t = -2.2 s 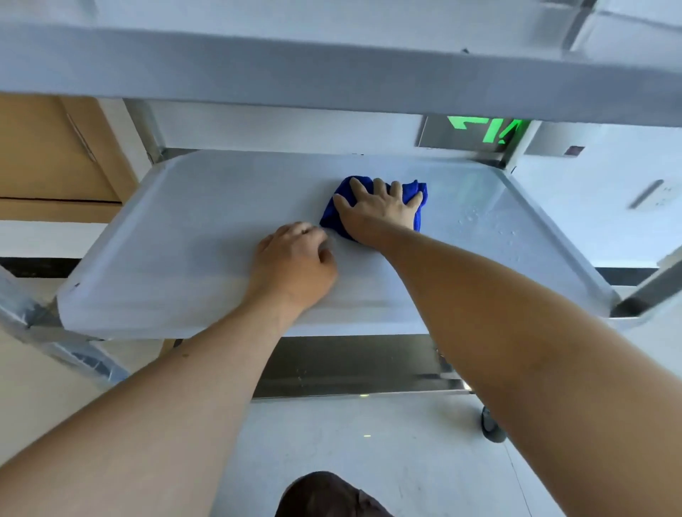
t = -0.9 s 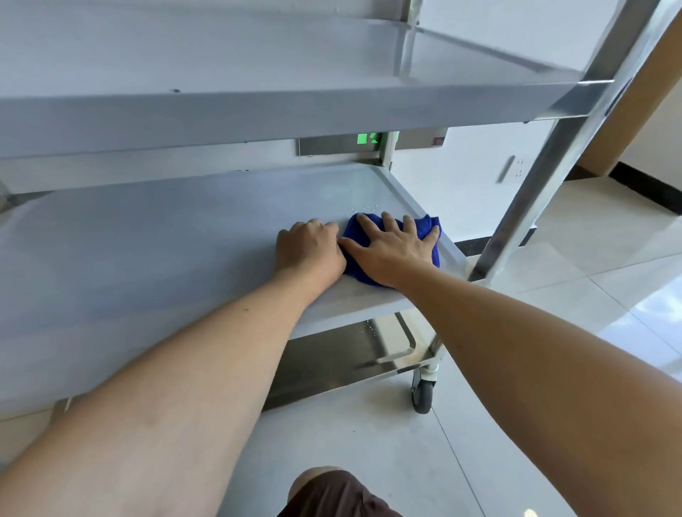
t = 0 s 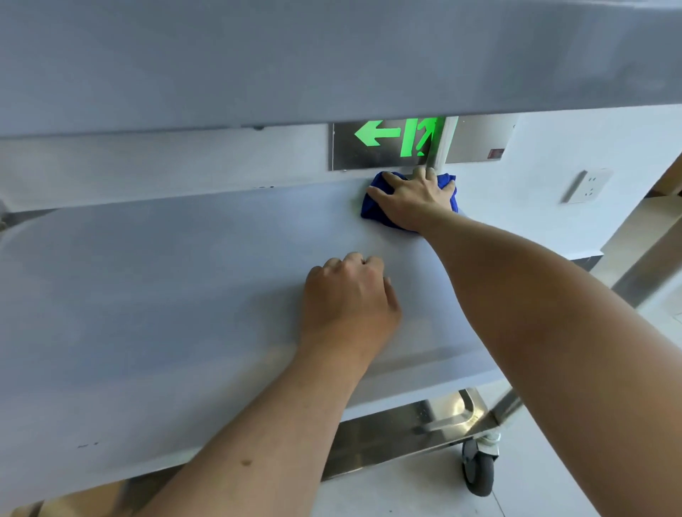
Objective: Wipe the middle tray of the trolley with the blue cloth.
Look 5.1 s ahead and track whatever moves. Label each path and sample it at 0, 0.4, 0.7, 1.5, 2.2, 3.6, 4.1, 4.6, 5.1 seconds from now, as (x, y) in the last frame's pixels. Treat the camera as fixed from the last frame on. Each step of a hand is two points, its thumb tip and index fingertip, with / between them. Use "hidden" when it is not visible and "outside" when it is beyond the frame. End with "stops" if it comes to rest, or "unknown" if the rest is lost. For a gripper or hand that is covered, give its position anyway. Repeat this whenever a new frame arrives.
blue cloth: (410, 197) (404, 200) (375, 207) (152, 228) (20, 284) (464, 275) (416, 316) (116, 376) outside
left hand: (385, 271)/(375, 281) (382, 270)/(374, 285) (378, 279)/(373, 282) (2, 327)/(11, 343) outside (329, 359)/(305, 347) (307, 346)/(297, 349) outside outside
right hand: (374, 191)/(387, 188) (365, 192)/(383, 181) (334, 207)/(350, 189) (90, 240)/(125, 214) outside (419, 270)/(435, 238) (356, 317)/(382, 272) outside/(75, 327) outside

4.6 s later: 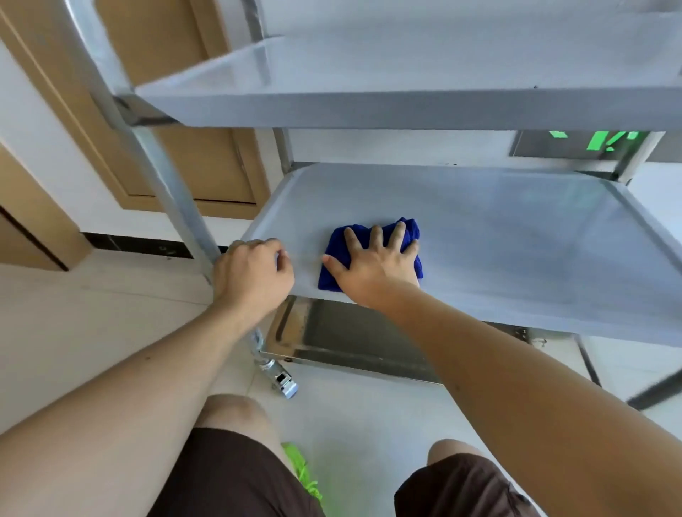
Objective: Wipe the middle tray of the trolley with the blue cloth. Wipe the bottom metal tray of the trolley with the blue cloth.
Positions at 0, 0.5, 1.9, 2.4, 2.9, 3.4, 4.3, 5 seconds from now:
blue cloth: (372, 255) (272, 260) (621, 325) (582, 397) (551, 370) (546, 340) (526, 280) (542, 341)
left hand: (281, 252)/(278, 258) (190, 281)/(193, 275) (554, 313)/(558, 299) (519, 372)/(528, 365) (492, 366)/(488, 349) (504, 348)/(497, 341) (502, 348)/(497, 342) (500, 346)/(492, 347)
right hand: (327, 252)/(351, 226) (231, 291)/(237, 246) (611, 386)/(590, 321) (604, 432)/(595, 373) (511, 364)/(528, 347) (509, 331)/(524, 312) (497, 277)/(509, 263) (516, 331)/(523, 312)

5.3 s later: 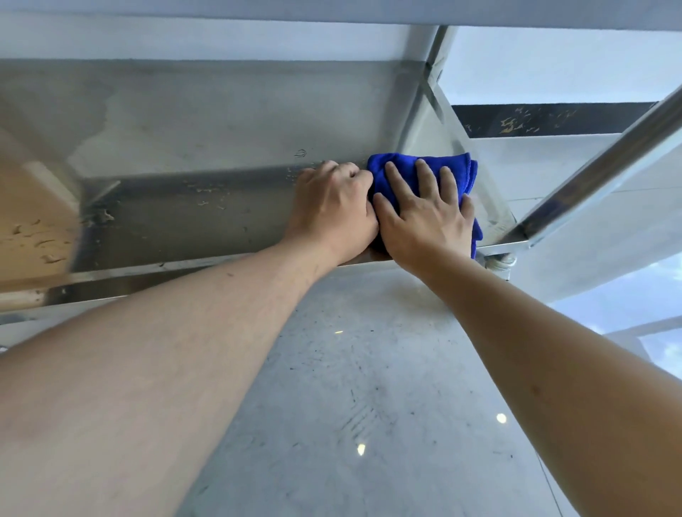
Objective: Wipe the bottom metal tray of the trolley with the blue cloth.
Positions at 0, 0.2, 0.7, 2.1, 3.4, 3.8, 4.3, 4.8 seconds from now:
blue cloth: (423, 200) (417, 203) (312, 190) (267, 143) (125, 172) (143, 98) (147, 108) (86, 217)
left hand: (359, 197)/(357, 201) (354, 197)/(355, 194) (232, 185)/(233, 175) (201, 187)/(195, 206) (17, 183)/(31, 192) (15, 196)/(40, 193) (21, 197)/(44, 186) (30, 203)/(53, 186)
right hand: (380, 195)/(390, 162) (374, 198)/(385, 167) (251, 190)/(279, 150) (228, 135)/(234, 110) (43, 189)/(101, 139) (81, 106)/(124, 72) (90, 104)/(125, 83) (9, 241)/(52, 185)

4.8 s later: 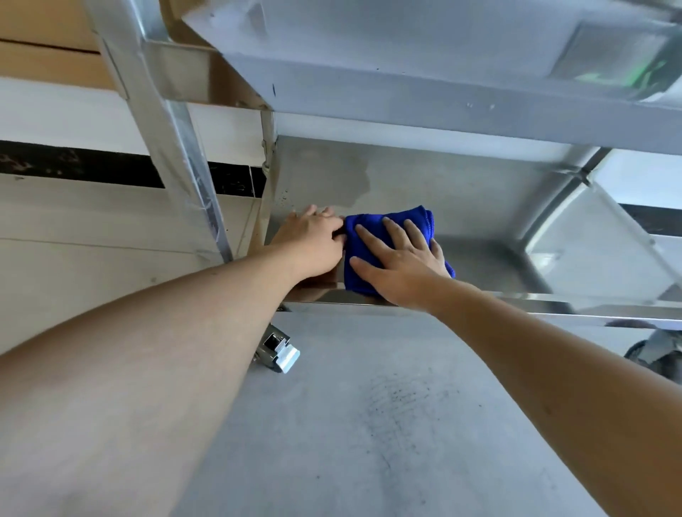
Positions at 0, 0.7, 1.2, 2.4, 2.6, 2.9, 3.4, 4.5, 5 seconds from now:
blue cloth: (394, 248) (324, 224) (318, 183) (338, 162) (374, 164) (472, 175) (590, 200) (425, 206) (309, 218)
left hand: (342, 233)/(344, 224) (267, 195)/(264, 198) (295, 216)/(276, 212) (325, 230)/(309, 207) (386, 233)/(370, 221) (462, 245)/(435, 230) (547, 270)/(512, 245) (405, 269)/(393, 257) (325, 307)/(325, 292)
right hand: (356, 257)/(360, 223) (281, 240)/(286, 202) (288, 177)/(293, 154) (317, 163)/(324, 146) (350, 166)/(361, 149) (447, 177)/(457, 160) (568, 197)/(570, 191) (396, 202)/(397, 186) (273, 218)/(276, 199)

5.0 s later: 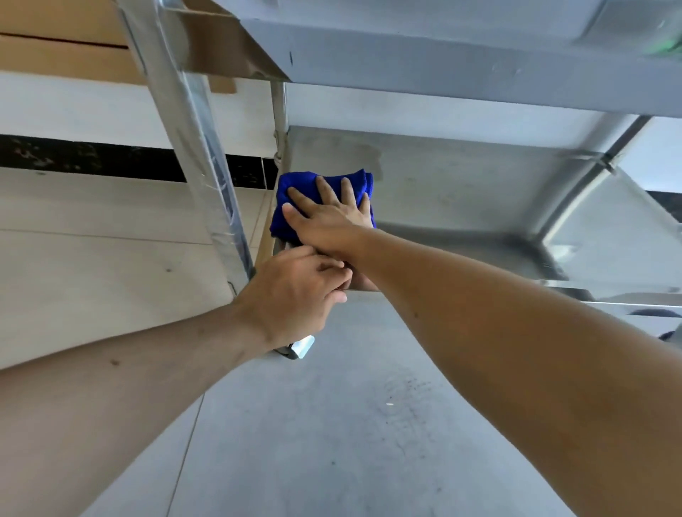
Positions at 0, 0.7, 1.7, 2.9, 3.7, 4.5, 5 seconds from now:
blue cloth: (323, 206) (328, 235) (610, 255) (467, 289) (237, 331) hidden hidden
left hand: (340, 293)/(340, 278) (291, 286)/(302, 294) (533, 308)/(539, 303) (335, 256)/(362, 256) (184, 290)/(215, 272) unknown
right hand: (287, 205)/(290, 187) (294, 256)/(286, 229) (581, 256)/(583, 229) (433, 271)/(481, 285) (215, 375)/(244, 312) unknown

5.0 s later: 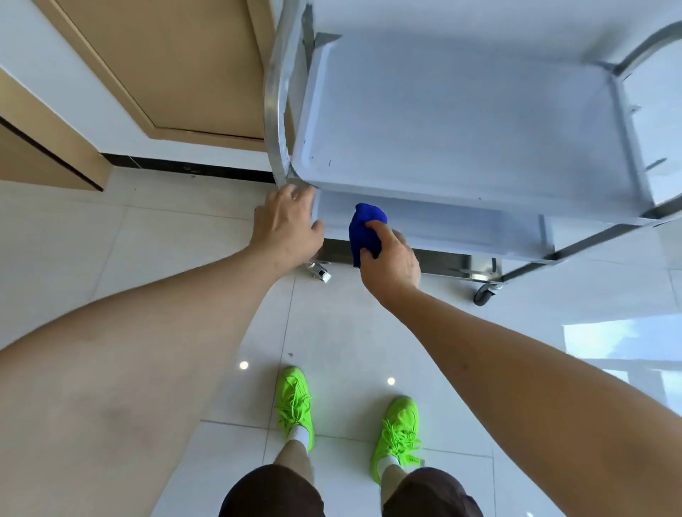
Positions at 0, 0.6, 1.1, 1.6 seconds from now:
blue cloth: (367, 232) (631, 48) outside outside
left hand: (321, 217)/(310, 192) outside outside outside
right hand: (371, 252)/(367, 222) (623, 89)/(641, 22) outside outside

